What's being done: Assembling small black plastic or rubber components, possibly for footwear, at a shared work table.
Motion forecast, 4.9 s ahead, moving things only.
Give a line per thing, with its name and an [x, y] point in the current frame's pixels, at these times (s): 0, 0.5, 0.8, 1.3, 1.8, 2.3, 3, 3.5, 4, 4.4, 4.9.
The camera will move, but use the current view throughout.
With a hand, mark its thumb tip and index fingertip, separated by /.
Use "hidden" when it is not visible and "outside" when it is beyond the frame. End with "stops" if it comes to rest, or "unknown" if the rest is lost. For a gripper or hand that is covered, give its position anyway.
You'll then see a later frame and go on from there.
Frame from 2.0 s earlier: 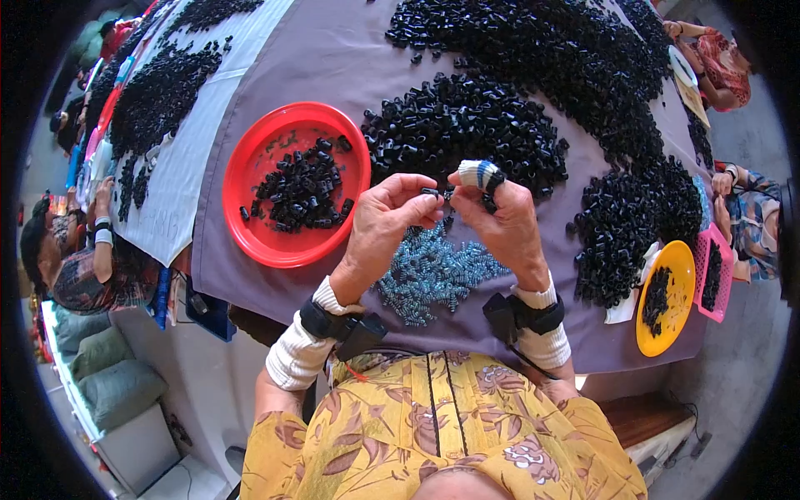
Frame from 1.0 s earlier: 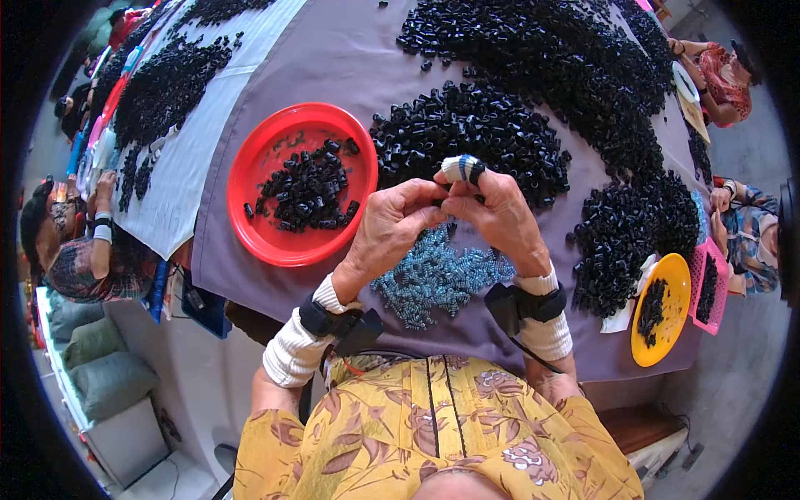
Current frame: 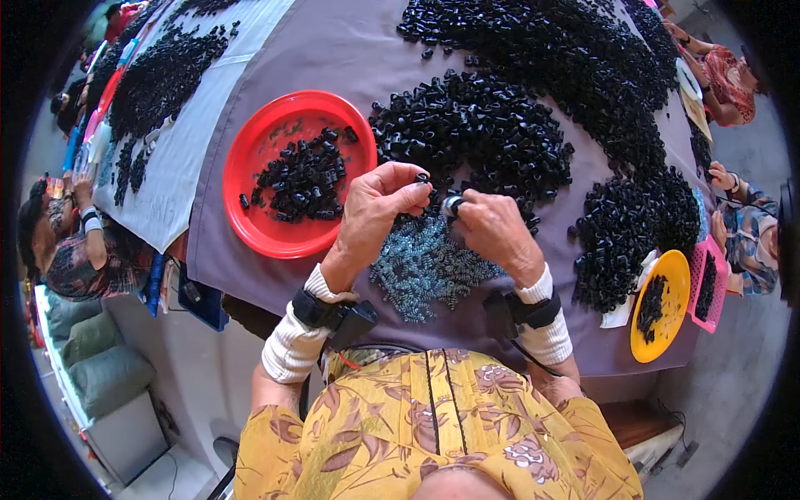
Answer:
small black plastic cap: [422, 179] [446, 191] [445, 185] [447, 180] [450, 182] [456, 184] [456, 191] [453, 193] [454, 197] stops
left hand: [424, 185]/[424, 175] [445, 197]/[447, 185] [445, 193]/[449, 182] [444, 186]/[448, 177] [452, 189]/[451, 176] [454, 193]/[457, 179] [452, 199]/[458, 179] [447, 202]/[453, 184] [442, 207]/[455, 188] [442, 210]/[452, 192] [441, 211]/[451, 193]
right hand: [458, 219]/[467, 215] [461, 202]/[464, 196] [460, 198]/[463, 182] [462, 200]/[467, 183] [460, 204]/[469, 184] [475, 194]/[479, 174] [472, 199]/[475, 185] [468, 205]/[473, 198] [465, 209]/[468, 203] stops

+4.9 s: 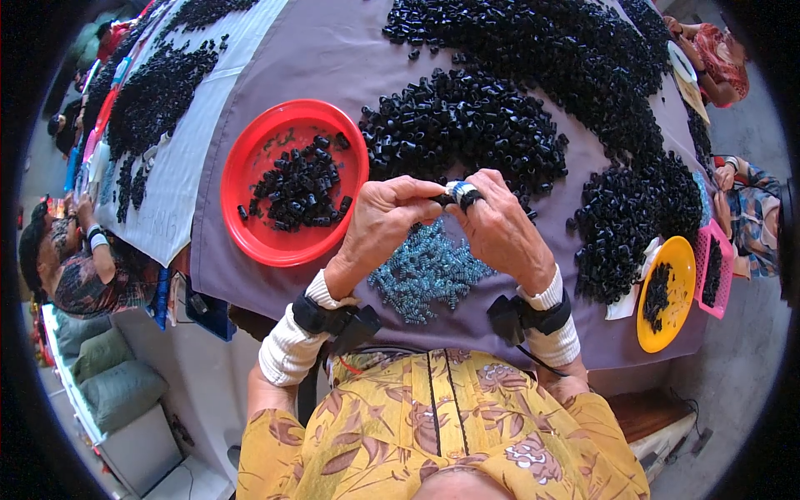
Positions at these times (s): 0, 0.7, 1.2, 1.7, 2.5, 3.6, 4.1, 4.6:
left hand: [433, 211]/[443, 193] [441, 201]/[445, 186] [440, 190]/[451, 183] [436, 188]/[452, 188] [445, 196]/[457, 201] [285, 152]/[312, 163] [400, 173]/[409, 177] [439, 200]/[445, 185]
right hand: [454, 210]/[460, 203] [461, 196]/[462, 187] [446, 197]/[457, 180] [442, 204]/[462, 184] [446, 211]/[465, 204] [484, 196]/[495, 203] [467, 211]/[472, 214] [481, 199]/[487, 195]

